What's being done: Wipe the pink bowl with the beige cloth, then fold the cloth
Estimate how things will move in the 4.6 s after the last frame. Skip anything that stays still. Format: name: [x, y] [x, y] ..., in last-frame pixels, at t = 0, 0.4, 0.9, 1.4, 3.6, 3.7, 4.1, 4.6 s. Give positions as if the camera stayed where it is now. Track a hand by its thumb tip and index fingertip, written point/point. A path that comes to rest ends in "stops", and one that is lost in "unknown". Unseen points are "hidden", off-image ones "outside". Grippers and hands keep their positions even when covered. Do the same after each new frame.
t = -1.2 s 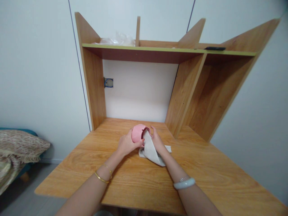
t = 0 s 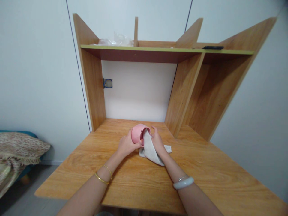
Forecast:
pink bowl: [140, 133] [139, 134] [138, 132] [140, 132] [143, 128] [142, 129] stops
left hand: [141, 141]/[134, 130] [141, 141]/[135, 130] [140, 138]/[133, 129] [142, 141]/[134, 128] [147, 144]/[139, 129] [145, 142]/[139, 132] [143, 140]/[137, 134] [142, 140]/[136, 132]
right hand: [146, 134]/[150, 127] [145, 135]/[150, 127] [143, 136]/[149, 128] [144, 136]/[150, 127] [148, 129]/[147, 127] [149, 129]/[147, 127] [147, 130]/[146, 129] [143, 134]/[149, 127]

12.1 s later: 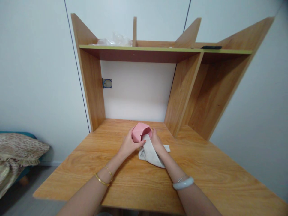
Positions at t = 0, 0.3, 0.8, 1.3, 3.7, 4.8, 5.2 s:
pink bowl: [141, 132] [142, 134] [141, 135] [141, 136] [138, 132] [133, 129] [136, 128]
left hand: [145, 142]/[136, 127] [145, 143]/[137, 128] [144, 143]/[137, 131] [144, 142]/[137, 131] [141, 140]/[134, 134] [131, 128]/[133, 130] [135, 129]/[136, 131]
right hand: [147, 134]/[151, 128] [148, 135]/[156, 126] [148, 135]/[155, 125] [143, 140]/[154, 128] [145, 134]/[152, 126] [145, 126]/[143, 129] [144, 128]/[140, 131]

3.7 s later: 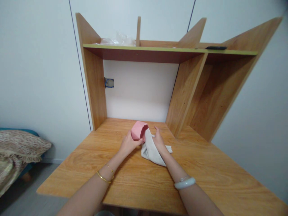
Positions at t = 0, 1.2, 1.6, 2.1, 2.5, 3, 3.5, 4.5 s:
pink bowl: [140, 131] [135, 128] [137, 127] [170, 131] [181, 142] stops
left hand: [143, 140]/[135, 133] [133, 128]/[135, 129] [137, 129]/[137, 131] [139, 129]/[141, 135] [139, 129]/[138, 141] [139, 130]/[140, 139] [142, 140]/[142, 142] [139, 134]/[139, 135]
right hand: [147, 134]/[153, 126] [147, 125]/[144, 129] [145, 128]/[142, 131] [180, 133]/[179, 137] [190, 142]/[192, 148] [188, 141]/[190, 149] [168, 140]/[164, 138] [158, 137]/[156, 138]

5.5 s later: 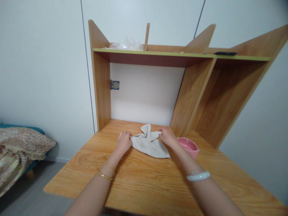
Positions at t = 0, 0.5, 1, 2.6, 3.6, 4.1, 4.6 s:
beige cloth: [150, 144] [149, 145] [148, 145] [146, 147] stops
left hand: [129, 139]/[132, 137] [129, 135]/[128, 139] [129, 138]/[127, 145] [136, 140]/[136, 141] unknown

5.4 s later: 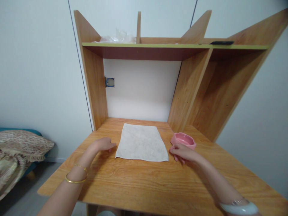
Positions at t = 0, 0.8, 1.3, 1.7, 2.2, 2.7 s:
beige cloth: [142, 142] [142, 142] [142, 142] [143, 143] [145, 153] [145, 154]
left hand: [115, 145]/[110, 153] [118, 154]/[112, 156] [117, 154]/[112, 156] [116, 157]/[111, 159] [116, 152]/[111, 156] [121, 145]/[118, 150]
right hand: [172, 153]/[174, 157] [168, 152]/[172, 156] [163, 150]/[169, 151] [169, 152]/[171, 150] [177, 163]/[173, 165] [167, 168]/[167, 162]

